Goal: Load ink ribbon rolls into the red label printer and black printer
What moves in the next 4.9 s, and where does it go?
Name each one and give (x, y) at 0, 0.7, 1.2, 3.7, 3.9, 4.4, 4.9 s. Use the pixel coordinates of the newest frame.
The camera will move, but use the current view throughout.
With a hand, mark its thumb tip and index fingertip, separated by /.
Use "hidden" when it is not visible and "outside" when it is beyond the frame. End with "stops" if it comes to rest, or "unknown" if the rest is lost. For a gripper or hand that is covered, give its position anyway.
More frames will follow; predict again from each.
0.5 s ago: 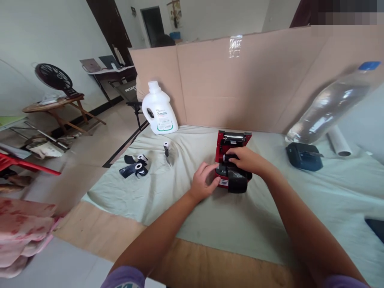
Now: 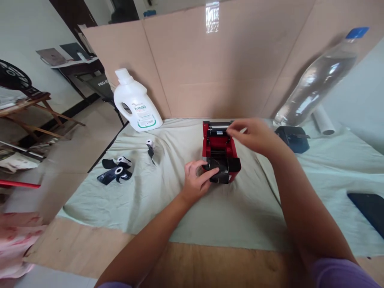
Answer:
red label printer: (220, 158) (220, 157) (221, 156) (147, 135) stops
small black printer: (293, 139) (293, 139) (293, 139) (293, 139) (293, 139) (295, 138) (221, 157)
left hand: (207, 174)/(218, 170) (208, 175)/(218, 170) (211, 171)/(209, 156) (126, 131)/(127, 131) (149, 143)/(153, 139) (228, 208)/(230, 186) (227, 210)/(232, 191)

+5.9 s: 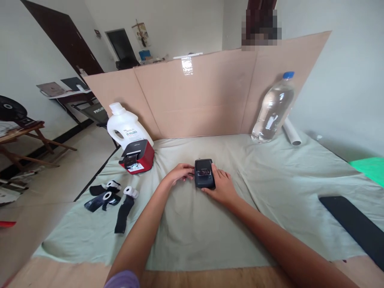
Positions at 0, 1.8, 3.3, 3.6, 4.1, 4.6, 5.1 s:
ink ribbon roll with white core: (130, 194) (130, 194) (130, 194) (124, 192) (202, 165) (200, 162) (202, 160)
left hand: (196, 171)/(197, 170) (195, 160)/(196, 155) (129, 187)/(127, 186) (129, 193)/(127, 188) (201, 172)/(201, 161) (196, 174)/(193, 165) (199, 175)/(199, 168)
right hand: (203, 187)/(211, 163) (203, 186)/(211, 165) (204, 185)/(211, 164) (203, 185)/(211, 164) (198, 168)/(197, 163) (205, 162)/(201, 158) (207, 163)/(204, 159)

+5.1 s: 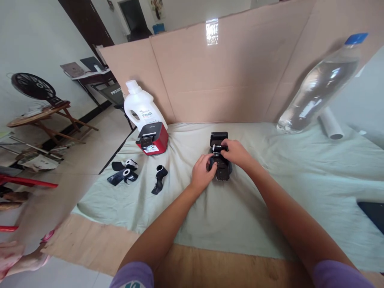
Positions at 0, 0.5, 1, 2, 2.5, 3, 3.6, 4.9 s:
small black printer: (220, 161) (221, 162) (221, 162) (221, 162) (221, 162) (222, 162) (220, 161) (290, 144)
left hand: (215, 164)/(215, 156) (216, 164)/(216, 157) (216, 164)/(217, 158) (218, 176)/(224, 173) (217, 177)/(224, 174) (216, 173)/(209, 149) (219, 178)/(214, 155) (271, 159)/(272, 139)
right hand: (224, 152)/(220, 148) (224, 153)/(220, 149) (220, 153)/(218, 150) (227, 152)/(224, 154) (220, 155)/(220, 147) (220, 154)/(224, 147) (225, 154)/(227, 149) (310, 132)/(301, 130)

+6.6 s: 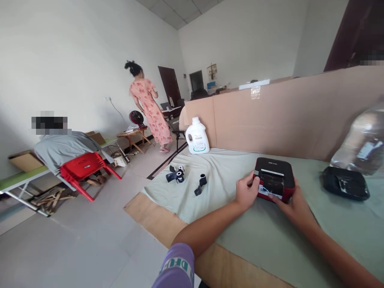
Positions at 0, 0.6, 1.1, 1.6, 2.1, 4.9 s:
red label printer: (274, 179) (270, 182) (269, 183) (268, 183) (268, 183) (265, 178)
left hand: (259, 177)/(263, 173) (256, 181)/(254, 175) (258, 182)/(255, 179) (259, 188)/(255, 180) (260, 188)/(255, 180) outside
right hand: (270, 193)/(285, 173) (268, 199)/(288, 178) (269, 199)/(282, 182) (271, 200)/(281, 181) (269, 200)/(281, 181) (263, 181)/(264, 178)

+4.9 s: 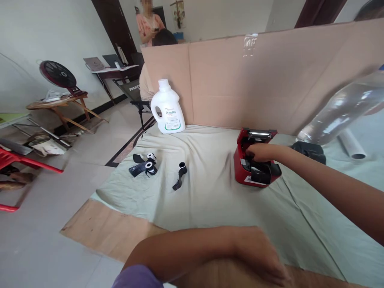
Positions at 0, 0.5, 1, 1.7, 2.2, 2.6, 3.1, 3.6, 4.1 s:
red label printer: (254, 163) (254, 163) (254, 163) (254, 163) (254, 163) (260, 160) (264, 162) (261, 162) (259, 162)
ink ribbon roll with white core: (252, 155) (204, 137) (184, 147) (185, 150) stops
thin black ink ribbon roll: (182, 169) (182, 169) (182, 169) (242, 157) hidden hidden hidden hidden hidden
left hand: (283, 286)/(273, 280) (277, 260)/(281, 264) (285, 285)/(274, 279) (279, 275)/(267, 265) (279, 269)/(260, 258) (273, 203)/(267, 201) (263, 171)/(265, 171) (258, 162)/(261, 164) (243, 155)/(240, 143)
right hand: (247, 161)/(248, 158) (192, 149)/(191, 142) (180, 150)/(176, 146) (238, 163)/(232, 143) unknown

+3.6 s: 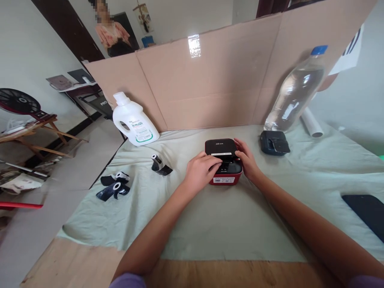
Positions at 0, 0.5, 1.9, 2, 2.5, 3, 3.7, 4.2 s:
left hand: (219, 164)/(223, 164) (209, 157)/(206, 144) (210, 159)/(209, 148) stops
right hand: (234, 151)/(233, 139) (236, 153)/(230, 142) (235, 156)/(231, 143) (235, 156)/(231, 143) (236, 153)/(230, 143) (234, 156)/(229, 143) (235, 158)/(229, 143) (235, 158)/(229, 147)

